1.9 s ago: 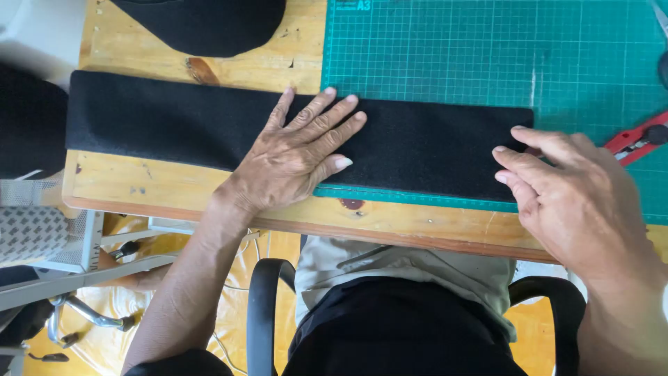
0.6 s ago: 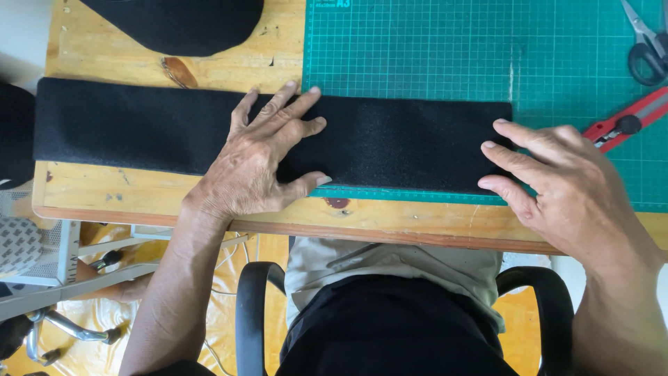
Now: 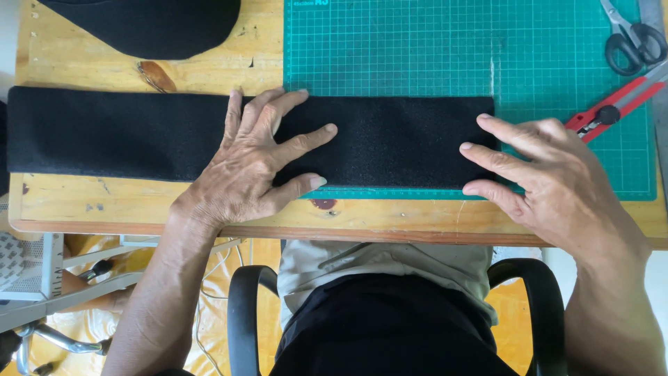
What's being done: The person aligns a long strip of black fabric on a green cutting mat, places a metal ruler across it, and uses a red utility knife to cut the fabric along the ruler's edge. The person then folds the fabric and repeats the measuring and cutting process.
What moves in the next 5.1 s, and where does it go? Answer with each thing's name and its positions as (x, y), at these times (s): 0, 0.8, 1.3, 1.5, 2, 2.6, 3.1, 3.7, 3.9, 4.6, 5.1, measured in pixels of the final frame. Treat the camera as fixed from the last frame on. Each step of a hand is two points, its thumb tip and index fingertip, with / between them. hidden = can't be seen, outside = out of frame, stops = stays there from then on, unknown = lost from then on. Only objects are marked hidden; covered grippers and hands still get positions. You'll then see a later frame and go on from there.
left hand: (320, 178)/(335, 133) (412, 185)/(391, 111) (397, 186)/(427, 169) (389, 186)/(414, 174) (391, 185)/(411, 172) (392, 186)/(410, 170) (394, 184)/(410, 172) (390, 185)/(408, 170) (373, 179)/(395, 158) (328, 173)/(352, 153) (415, 137)/(392, 136)
right hand: (467, 188)/(465, 151) (451, 177)/(467, 151) (445, 183)/(467, 149) (442, 180)/(452, 142) (448, 182)/(417, 170) (448, 182)/(417, 168) (447, 179)/(428, 159) (447, 178)/(424, 167) (449, 180)/(424, 167) (458, 181)/(431, 155) (443, 185)/(431, 161)

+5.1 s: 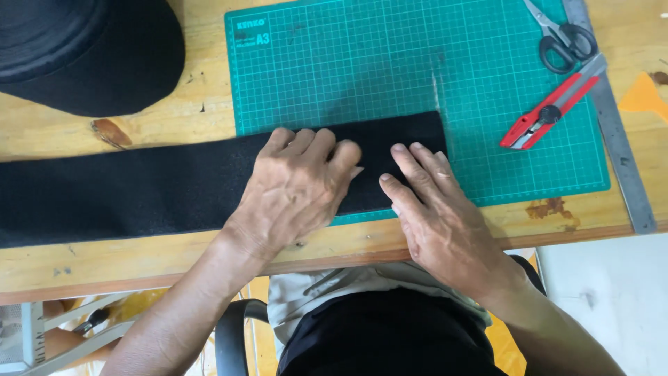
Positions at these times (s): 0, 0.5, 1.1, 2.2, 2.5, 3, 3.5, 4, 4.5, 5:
left hand: (361, 161)/(338, 164) (424, 159)/(433, 144) (431, 196)/(436, 138) (379, 189)/(386, 139) (327, 190)/(324, 141) (199, 167)/(196, 144) (219, 158)/(215, 166) (94, 275)/(64, 274) (218, 168)/(194, 162) (183, 169)/(149, 179)
right hand: (398, 203)/(383, 181) (400, 218)/(390, 183) (473, 229)/(458, 196) (358, 207)/(389, 124) (360, 194)/(388, 127) stops

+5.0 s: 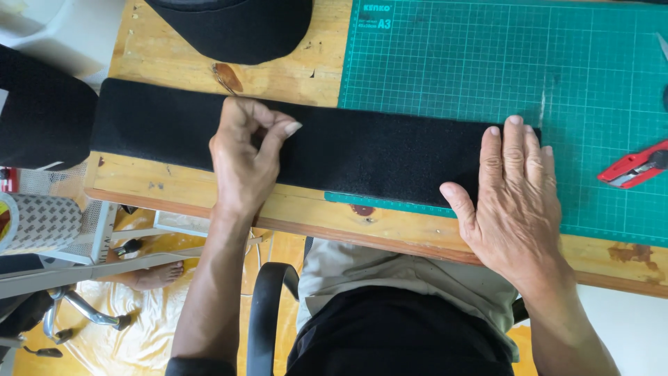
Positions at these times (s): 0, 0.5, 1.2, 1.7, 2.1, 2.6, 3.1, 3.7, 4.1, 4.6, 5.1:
left hand: (294, 121)/(267, 122) (261, 242)/(251, 231) (255, 248)/(244, 237) (262, 239)/(253, 233) (268, 212)/(266, 204) (302, 236)/(269, 204) (291, 224)/(278, 201) (298, 237)/(292, 202) (306, 175)/(314, 162) (370, 175)/(367, 161) (340, 169)/(337, 166)

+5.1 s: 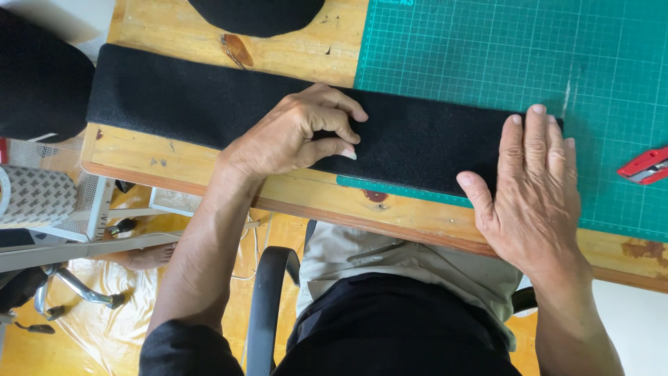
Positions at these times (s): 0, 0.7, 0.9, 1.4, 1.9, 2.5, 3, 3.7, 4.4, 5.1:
metal ruler: hidden hidden hidden hidden outside outside outside outside outside (641, 144)
left hand: (355, 152)/(353, 148) (356, 155)/(356, 143) (366, 147)/(362, 148) (365, 150)/(370, 125) (369, 150)/(371, 124) (374, 146)/(376, 127) (407, 154)/(370, 131) (416, 165)/(374, 135) stops
right hand: (461, 178)/(512, 119) (461, 177)/(514, 118) (461, 177)/(514, 119) (461, 177)/(515, 119) (461, 178)/(520, 119) (523, 198)/(540, 163) (558, 190)/(540, 178) outside outside unknown

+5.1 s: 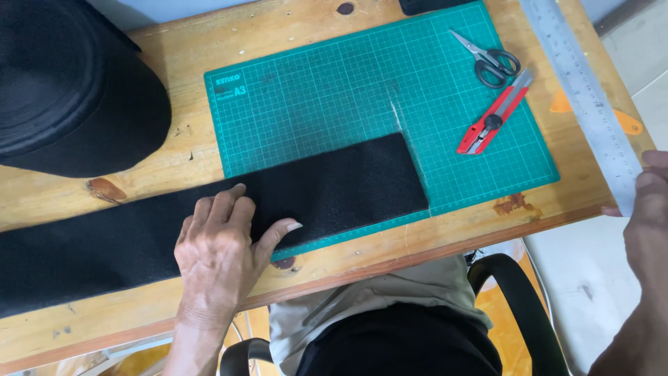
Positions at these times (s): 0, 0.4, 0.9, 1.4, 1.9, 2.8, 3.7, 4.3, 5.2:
metal ruler: (459, 127) (407, 143) (369, 166) (370, 164) (371, 163) (378, 157) (306, 179) (307, 178) (291, 186)
left hand: (298, 221)/(249, 216) (297, 218)/(248, 214) (296, 218)/(246, 213) (296, 217)/(247, 210) (294, 216)/(246, 210) (294, 217)/(246, 208) (294, 217)/(245, 209) (294, 217)/(242, 204) (319, 224)/(298, 168)

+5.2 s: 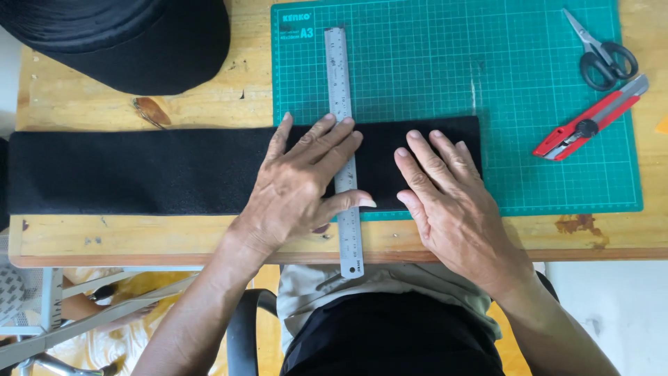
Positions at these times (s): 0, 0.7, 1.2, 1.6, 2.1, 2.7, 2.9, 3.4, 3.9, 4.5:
metal ruler: (343, 151) (282, 156) (269, 158) stops
left hand: (369, 198)/(357, 134) (301, 209)/(284, 154) (266, 181)/(267, 146) (264, 181)/(269, 146) (264, 182)/(267, 146) (263, 180)/(266, 147) (263, 180)/(265, 146) (262, 182)/(266, 150) (266, 191)/(268, 147) (272, 202)/(269, 146)

